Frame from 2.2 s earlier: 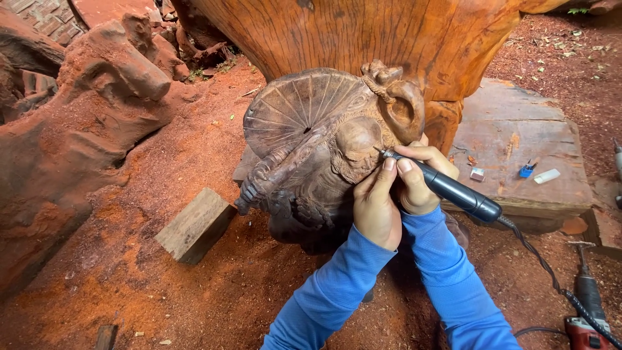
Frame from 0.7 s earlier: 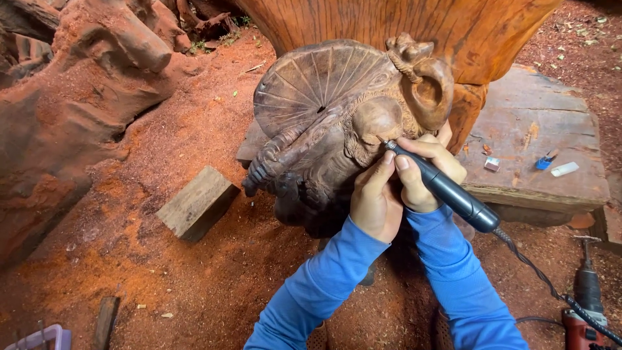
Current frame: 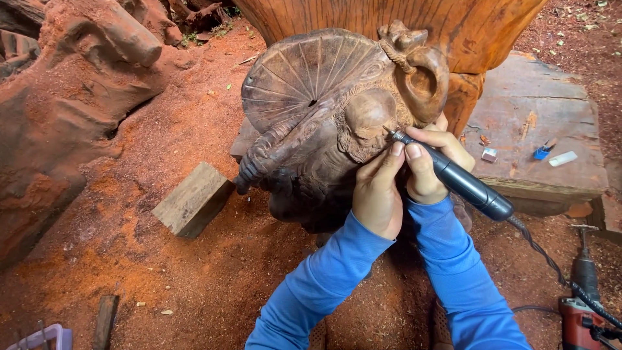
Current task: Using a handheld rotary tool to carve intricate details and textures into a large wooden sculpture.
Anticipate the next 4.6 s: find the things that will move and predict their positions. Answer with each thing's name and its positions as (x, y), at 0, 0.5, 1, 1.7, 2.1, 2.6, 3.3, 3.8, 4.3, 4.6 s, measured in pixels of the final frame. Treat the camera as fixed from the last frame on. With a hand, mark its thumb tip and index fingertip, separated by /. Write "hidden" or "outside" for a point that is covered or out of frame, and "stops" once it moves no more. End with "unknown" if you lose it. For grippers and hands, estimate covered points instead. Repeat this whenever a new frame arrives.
black handheld rotary carving tool: (455, 178) (459, 176) (434, 197) (418, 195) (422, 194) (425, 193) (422, 191) (425, 193) (427, 192) (430, 192)
left hand: (406, 143)/(413, 134) (408, 140)/(415, 133) (391, 149)/(403, 155) (377, 143)/(380, 161) (381, 146)/(386, 160) (382, 147)/(391, 158) (380, 144)/(389, 156) (383, 146)/(390, 157) (384, 146)/(395, 158) (391, 145)/(398, 160)
right hand: (409, 145)/(409, 130) (413, 140)/(413, 128) (391, 164)/(400, 143) (377, 156)/(386, 138) (383, 157)/(390, 140) (383, 157)/(392, 139) (381, 156)/(390, 139) (385, 158)/(392, 140) (387, 158)/(395, 140) (392, 156)/(399, 140)

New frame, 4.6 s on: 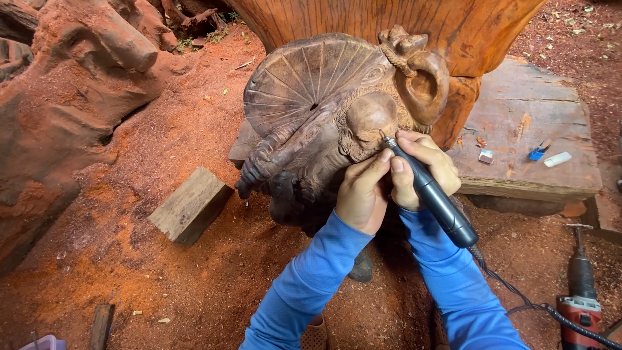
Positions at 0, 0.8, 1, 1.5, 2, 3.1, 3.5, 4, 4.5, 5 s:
black handheld rotary carving tool: (432, 194) (436, 193) (437, 191) (442, 189) (445, 186) (434, 190) (444, 186) (447, 183) stops
left hand: (393, 148)/(401, 163) (393, 144)/(403, 159) (391, 144)/(401, 159) (398, 147)/(407, 144) (402, 144)/(412, 142) (386, 147)/(400, 149) (398, 145)/(408, 143) (405, 143)/(414, 138) stops
right hand: (394, 159)/(400, 143) (397, 160)/(403, 143) (397, 157)/(402, 142) (403, 156)/(405, 141) (409, 154)/(411, 139) (390, 157)/(395, 140) (402, 156)/(403, 138) (407, 154)/(410, 137) (408, 151)/(408, 136) (410, 149)/(410, 134)

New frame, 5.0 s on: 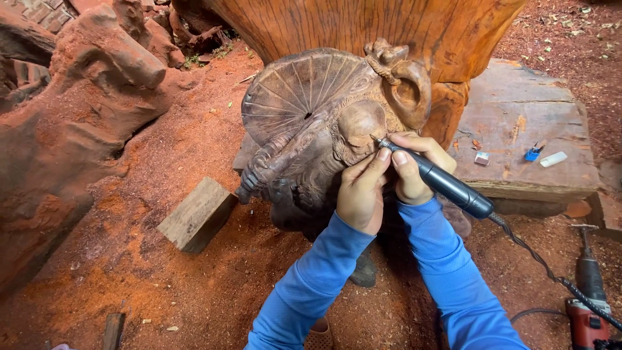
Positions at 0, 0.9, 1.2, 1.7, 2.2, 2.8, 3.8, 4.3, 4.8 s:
right hand: (398, 151)/(398, 138) (403, 149)/(401, 136) (404, 150)/(401, 136) (404, 149)/(400, 136) (402, 145)/(399, 132) stops

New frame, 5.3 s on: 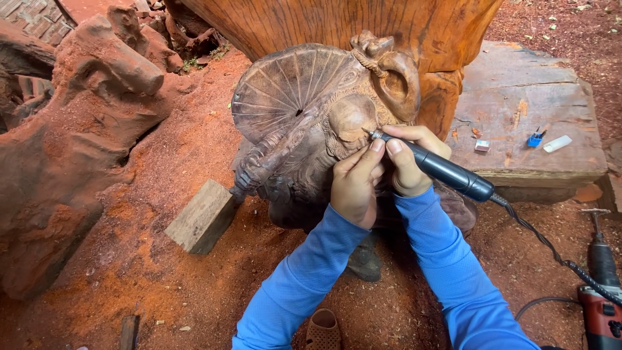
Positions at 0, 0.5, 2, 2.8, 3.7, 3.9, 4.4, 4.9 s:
black handheld rotary carving tool: (435, 166) (435, 166) (389, 193) (392, 192) stops
left hand: (384, 140)/(390, 145) (387, 139)/(396, 145) (356, 144)/(364, 166) (358, 146)/(371, 160) (358, 151)/(368, 163) (362, 148)/(373, 160) (360, 147)/(374, 159) (361, 152)/(371, 160)
right hand: (393, 140)/(390, 128) (393, 137)/(392, 122) (352, 165)/(363, 142) stops

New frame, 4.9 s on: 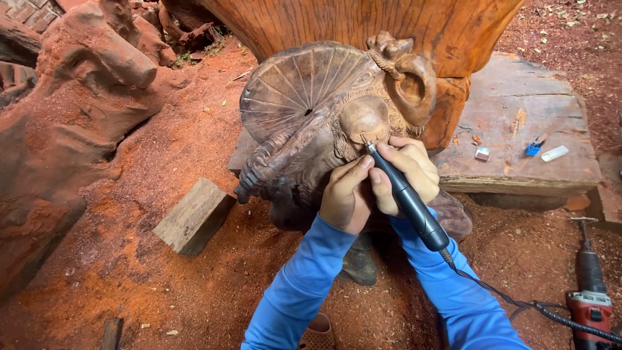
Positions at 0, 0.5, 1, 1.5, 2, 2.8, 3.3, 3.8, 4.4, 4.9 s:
black handheld rotary carving tool: (408, 196) (409, 197) (413, 236) (474, 258) (515, 326) (461, 260) (420, 212) (406, 208) stops
left hand: (372, 154)/(382, 162) (375, 151)/(388, 162) (383, 191)/(391, 199) outside outside (431, 221)/(450, 212) (397, 183)/(412, 188) (389, 178)/(400, 177) stops
right hand: (369, 168)/(379, 146) (372, 165)/(380, 145) (377, 215)/(384, 186) (450, 262)/(450, 239) (478, 324)/(492, 296) (444, 283)/(449, 227) (397, 215)/(400, 181) (385, 206)/(390, 177) stops

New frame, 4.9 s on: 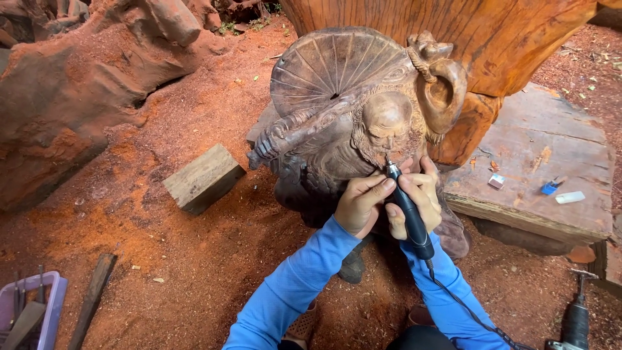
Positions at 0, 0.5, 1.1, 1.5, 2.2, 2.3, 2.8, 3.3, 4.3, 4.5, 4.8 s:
left hand: (402, 178)/(411, 179) (402, 178)/(412, 178) (397, 182)/(404, 186) (407, 178)/(416, 185) (389, 184)/(394, 193) (392, 182)/(399, 190) (387, 184)/(391, 191) (384, 185)/(390, 192) (410, 177)/(416, 189) stops

